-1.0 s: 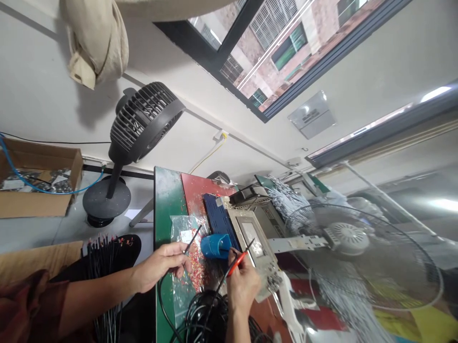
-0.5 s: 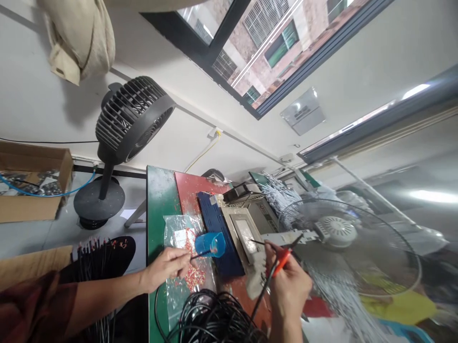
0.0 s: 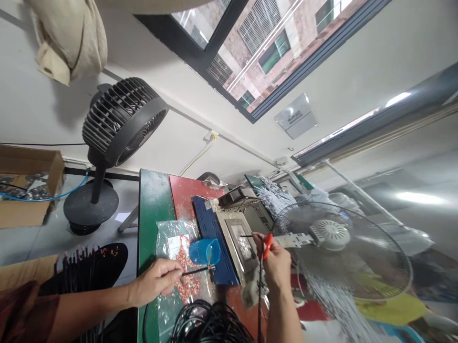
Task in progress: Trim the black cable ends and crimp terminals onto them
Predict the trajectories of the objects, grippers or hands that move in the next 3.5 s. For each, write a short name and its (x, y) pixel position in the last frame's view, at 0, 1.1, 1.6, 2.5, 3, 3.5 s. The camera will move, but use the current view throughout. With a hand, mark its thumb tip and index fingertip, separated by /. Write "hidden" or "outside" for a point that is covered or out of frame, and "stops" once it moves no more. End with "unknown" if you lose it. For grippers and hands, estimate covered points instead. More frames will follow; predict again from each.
red-handled scissors: (268, 244) (264, 242) (264, 243) (269, 259) (224, 272) hidden
black cable: (260, 276) (256, 274) (257, 273) (254, 286) (207, 293) hidden
black cable: (190, 272) (191, 276) (191, 275) (186, 255) (174, 251) (177, 270)
left hand: (183, 271)/(182, 286) (183, 272)/(179, 289) (184, 273)/(180, 288) (181, 264)/(179, 273) (175, 265)/(171, 271) (171, 274)/(168, 285)
right hand: (256, 233)/(255, 235) (250, 234)/(251, 235) (251, 233)/(251, 235) (252, 248)/(251, 245) (216, 263)/(218, 260) unknown

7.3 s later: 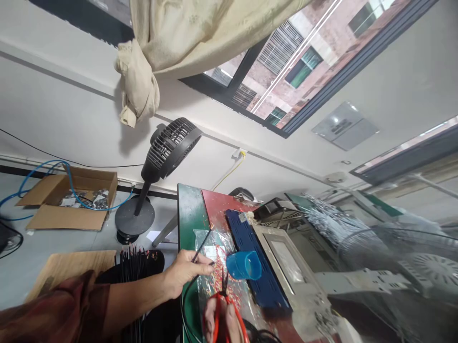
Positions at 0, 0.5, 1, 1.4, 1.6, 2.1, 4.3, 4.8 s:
red-handled scissors: hidden hidden (234, 302) (213, 313) (230, 322) hidden (229, 307) (228, 306)
black cable: (210, 264) (213, 267) (211, 263) (214, 285) (225, 297) hidden hidden hidden
black cable: (199, 251) (201, 252) (200, 252) (206, 263) (207, 249) (213, 262) (214, 268) (217, 271)
left hand: (213, 270)/(210, 267) (216, 274)/(211, 269) (215, 269)/(212, 264) (220, 279)/(216, 275) (213, 261)/(216, 264) (210, 267)/(212, 270) (221, 270)/(217, 274) (221, 274)/(217, 278)

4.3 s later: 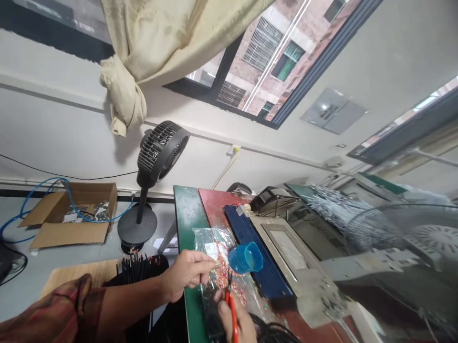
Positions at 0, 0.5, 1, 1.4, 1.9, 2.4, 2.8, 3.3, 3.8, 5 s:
red-handled scissors: (230, 301) (229, 301) (228, 301) (228, 303) (243, 309) (239, 311) stops
black cable: (211, 264) (215, 267) (218, 267) (219, 268) (225, 294) (227, 295) (229, 296) (228, 296) (225, 291) (225, 288)
left hand: (217, 264)/(216, 269) (219, 269)/(216, 274) (219, 270)/(221, 273) (224, 270)/(222, 274) (227, 298)/(225, 295) (230, 298)/(228, 302) (230, 295)/(223, 307) (230, 298)/(226, 308) (229, 288)/(223, 300) (227, 289)/(225, 290)

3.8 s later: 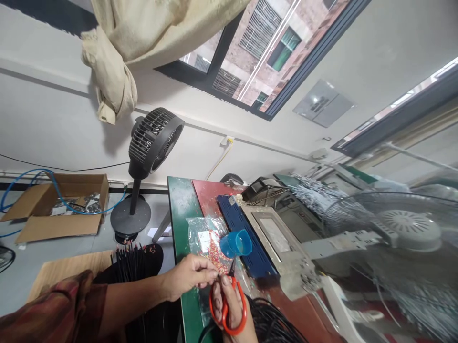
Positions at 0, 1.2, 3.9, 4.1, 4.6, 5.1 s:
red-handled scissors: (230, 291) (229, 289) hidden hidden (302, 237) (301, 236)
black cable: (218, 274) (218, 272) hidden hidden (300, 270) (297, 270)
left hand: (222, 273)/(215, 282) (219, 273)/(217, 274) (209, 280)/(194, 280) stops

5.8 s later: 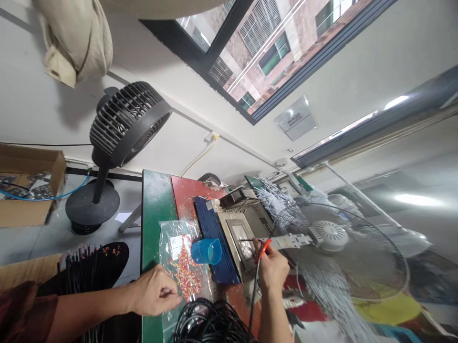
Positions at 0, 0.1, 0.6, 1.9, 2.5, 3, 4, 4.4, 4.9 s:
red-handled scissors: (265, 247) (265, 247) (263, 245) (263, 249) (255, 272) (226, 273) hidden hidden (181, 302)
black cable: (255, 278) (256, 278) (250, 275) (249, 278) (241, 294) (207, 278) (175, 267) (176, 272) (175, 272)
left hand: (175, 298)/(160, 298) (175, 297)/(160, 297) (175, 297)/(160, 298) (176, 297)/(160, 299) (175, 298)/(159, 300) (179, 292)/(167, 304) (180, 275)/(180, 265) (179, 282)/(180, 269) (179, 281)/(180, 269)
right hand: (256, 238)/(254, 246) (256, 239)/(255, 245) (256, 238)/(255, 239) (254, 240)/(255, 241) (242, 259)/(242, 274) (222, 265)/(221, 270) unknown

